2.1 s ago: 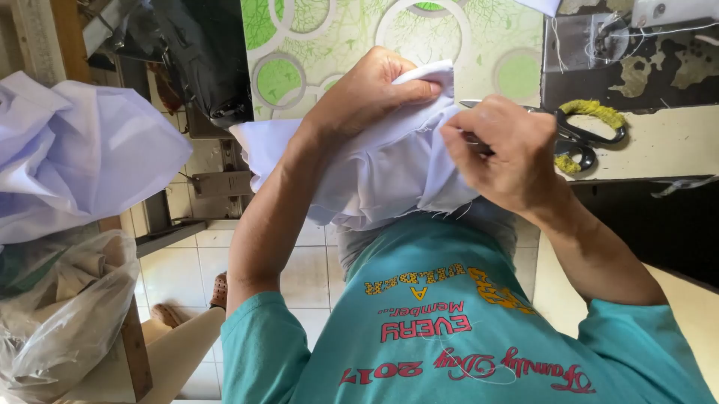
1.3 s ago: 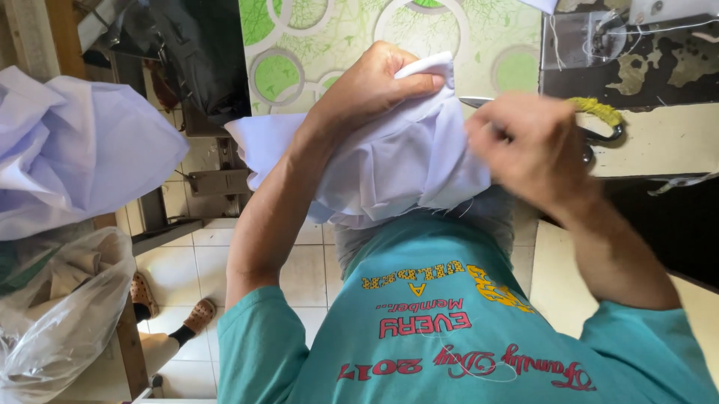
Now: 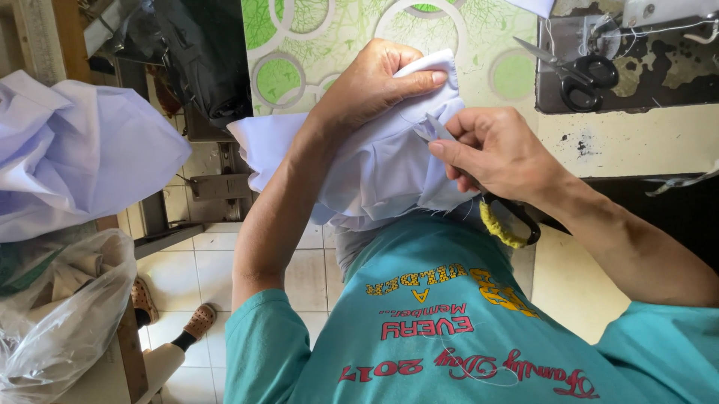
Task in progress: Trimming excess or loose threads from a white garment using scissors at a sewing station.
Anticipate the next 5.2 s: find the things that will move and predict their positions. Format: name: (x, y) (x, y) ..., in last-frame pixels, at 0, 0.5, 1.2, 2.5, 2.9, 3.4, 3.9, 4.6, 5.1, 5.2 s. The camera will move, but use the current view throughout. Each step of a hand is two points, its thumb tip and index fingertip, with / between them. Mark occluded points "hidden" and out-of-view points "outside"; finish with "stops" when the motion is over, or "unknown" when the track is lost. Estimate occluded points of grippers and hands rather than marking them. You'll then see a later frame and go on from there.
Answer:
white garment: (384, 155) (386, 154) (387, 156) (392, 150) (386, 150) (391, 137) (363, 103) (374, 94) stops
large scissors with yellow-wrapped handles: (483, 189) (518, 157) (587, 121) (587, 121) (588, 118) (550, 105) (576, 130) (574, 136) (647, 143) (636, 147)
left hand: (445, 80)/(392, 85) (442, 83)/(398, 94) (448, 85)/(394, 102) (451, 78)/(393, 91) (447, 74)/(410, 93) (368, 138)/(336, 72) unknown
right hand: (431, 147)/(440, 158) (447, 144)/(455, 155) (434, 130)/(451, 143) (525, 77)/(543, 61) (513, 117)/(533, 96) (463, 87)/(514, 102) (497, 100)/(507, 121) (501, 105)/(528, 129) (536, 133)/(541, 131) (525, 144)/(532, 138)

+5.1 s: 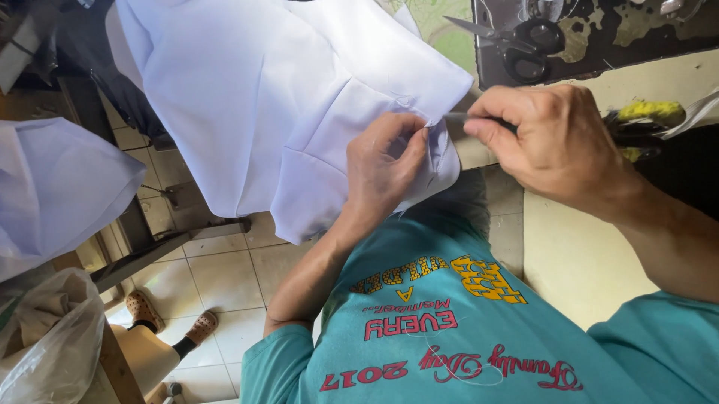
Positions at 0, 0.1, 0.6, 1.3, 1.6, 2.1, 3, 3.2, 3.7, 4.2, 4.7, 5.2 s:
large scissors with yellow-wrapped handles: (579, 129) (571, 131) (563, 129) (514, 129) (499, 123) (570, 101) (553, 130) (552, 131) (497, 116) (483, 120) (508, 117) (547, 139)
left hand: (419, 133)/(427, 131) (420, 133)/(427, 131) (420, 133)/(426, 134) (423, 130)/(425, 131) (426, 127)/(428, 133) (418, 128)/(421, 134) (418, 130)/(421, 133) (417, 130)/(420, 134) (415, 121)/(415, 135) (413, 121)/(411, 133) (405, 130)/(408, 135) (405, 130)/(407, 135)
right hand: (473, 122)/(478, 119) (466, 133)/(473, 125) (454, 131)/(483, 137) (447, 110)/(470, 120) (442, 116)/(491, 128) (466, 95)/(485, 78) (444, 130)/(466, 130) (441, 130)/(471, 137) (452, 103)/(474, 125) (429, 113)/(480, 125) (437, 106)/(475, 110) (430, 136)/(461, 144)

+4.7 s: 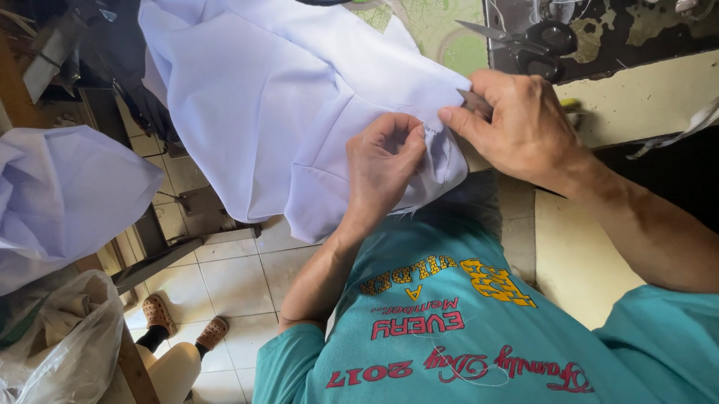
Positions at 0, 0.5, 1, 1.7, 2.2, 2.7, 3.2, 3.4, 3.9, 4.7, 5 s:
large scissors with yellow-wrapped handles: (522, 116) (563, 137) (566, 126) (567, 125) (579, 118) (575, 117) (575, 113) (574, 112) (569, 117) (515, 103) (528, 96)
right hand: (450, 106)/(488, 109) (444, 136)/(475, 143) (444, 129)/(478, 134) (443, 125)/(474, 132) (448, 134)/(477, 127) (443, 134)/(471, 128) (445, 132)/(474, 131) (447, 133)/(475, 130) (443, 133)/(473, 133) (444, 118)/(491, 119) (449, 111)/(490, 111)

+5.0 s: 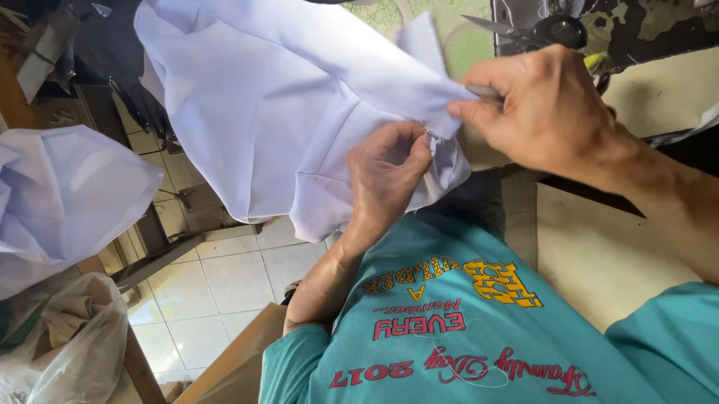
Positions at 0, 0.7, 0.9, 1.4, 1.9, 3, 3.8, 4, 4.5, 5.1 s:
large scissors with yellow-wrapped handles: (537, 95) (580, 132) (579, 132) (575, 138) (578, 142) (576, 130) (575, 134) (572, 136) stops
right hand: (456, 110)/(498, 110) (452, 136)/(487, 134) (451, 134)/(484, 137) (459, 136)/(475, 143) (453, 137)/(474, 141) (445, 138)/(479, 132) (446, 136)/(482, 139) (443, 136)/(476, 140) stops

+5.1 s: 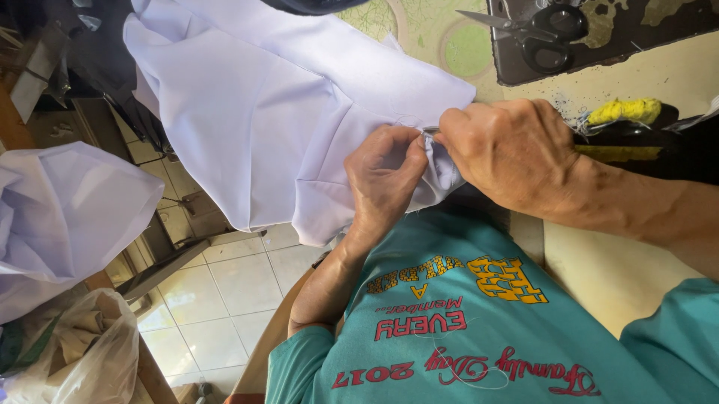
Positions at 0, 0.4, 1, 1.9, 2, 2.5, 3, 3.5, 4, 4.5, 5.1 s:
large scissors with yellow-wrapped handles: (573, 137) (575, 140) (578, 135) (585, 137) (584, 134) (578, 128) (596, 102) (526, 116) (598, 89) (579, 139) (576, 134)
right hand: (440, 134)/(475, 143) (439, 132)/(475, 146) (443, 143)/(479, 136) (452, 145)/(493, 141) (449, 147)/(490, 145) (444, 139)/(480, 142) (439, 116)/(476, 102) (447, 131)/(503, 130) (471, 90)/(486, 74) (446, 146)/(481, 149) (445, 140)/(478, 147)

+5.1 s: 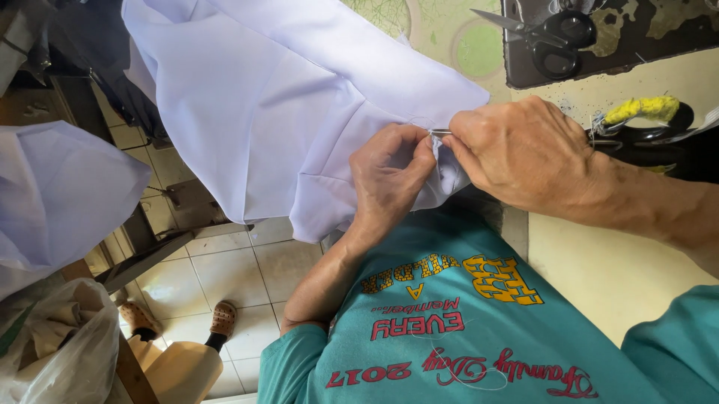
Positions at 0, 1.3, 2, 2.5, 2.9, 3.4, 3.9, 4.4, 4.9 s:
large scissors with yellow-wrapped handles: (586, 139) (586, 138) (598, 128) (530, 113) (532, 106) (602, 137) (590, 129) (582, 129) (542, 77)
right hand: (454, 139)/(487, 148) (447, 140)/(481, 147) (448, 127)/(481, 114) (459, 123)/(515, 134) (465, 105)/(497, 116) (466, 141)/(480, 134) (453, 138)/(488, 145) (454, 129)/(486, 142) (464, 83)/(481, 92)

